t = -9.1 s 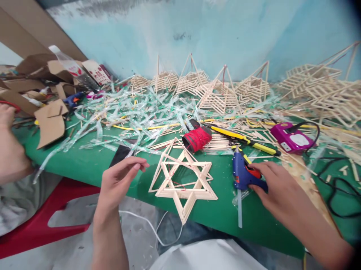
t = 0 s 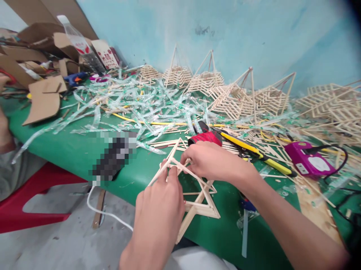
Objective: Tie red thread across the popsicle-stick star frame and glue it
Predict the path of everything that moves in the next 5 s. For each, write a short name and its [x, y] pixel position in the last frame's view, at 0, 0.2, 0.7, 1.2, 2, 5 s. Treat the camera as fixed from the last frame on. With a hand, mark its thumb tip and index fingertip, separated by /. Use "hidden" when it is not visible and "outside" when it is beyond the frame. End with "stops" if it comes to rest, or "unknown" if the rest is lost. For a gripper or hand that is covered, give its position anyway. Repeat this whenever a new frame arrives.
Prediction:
left hand: [172, 180]/[175, 171] [175, 177]/[176, 170] [173, 188]/[181, 173] [139, 170]/[143, 164] [182, 168]/[180, 165] [159, 194]/[165, 198]
right hand: [191, 166]/[185, 170] [189, 165]/[182, 170] [182, 169]/[185, 170] [182, 164]/[186, 164] [177, 169]/[183, 168] [171, 186]/[171, 181]

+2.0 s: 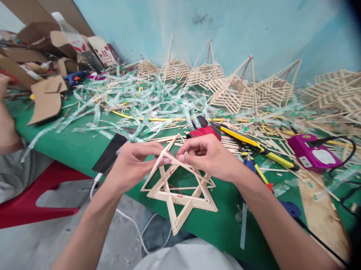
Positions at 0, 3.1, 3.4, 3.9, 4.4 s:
left hand: [177, 163]/[175, 160] [155, 189]/[161, 192] [164, 182]/[167, 181] [166, 179]/[168, 181] [147, 168]/[151, 170]
right hand: [173, 164]/[179, 163] [166, 180]/[167, 175] [169, 182]/[168, 176] [168, 188]/[167, 180] [170, 180]/[168, 178]

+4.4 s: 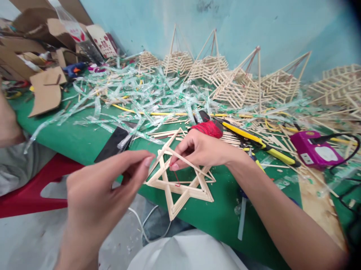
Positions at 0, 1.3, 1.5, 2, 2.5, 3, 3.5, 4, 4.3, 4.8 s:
left hand: [149, 160]/[153, 162] [165, 169]/[173, 177] [169, 168]/[173, 174] [168, 165]/[172, 170] [164, 206]/[166, 202] [170, 171]/[168, 175] [164, 173]/[171, 167] [156, 175]/[170, 170] [163, 174]/[167, 177] [162, 178]/[167, 180]
right hand: [171, 173]/[169, 172] [175, 175]/[171, 173] [175, 177]/[172, 173] [177, 174]/[174, 172] [175, 174]/[173, 171] [175, 182]/[176, 173] [178, 175]/[175, 173] [187, 145]/[183, 154] [210, 159]/[202, 159] [179, 179]/[171, 172]

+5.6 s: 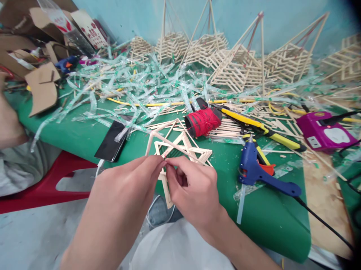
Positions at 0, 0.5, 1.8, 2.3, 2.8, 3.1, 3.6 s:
blue hot glue gun: [253, 167] [253, 167] [258, 218] [231, 210] [209, 204] stops
wooden stick star frame: [177, 164] [178, 163] [173, 166] [170, 162] stops
left hand: [156, 167]/[160, 175] [157, 165]/[155, 170] [157, 160]/[157, 166] [158, 163]/[155, 170] unknown
right hand: [171, 165]/[164, 168] [191, 183]/[185, 186] [250, 205]/[249, 202] unknown

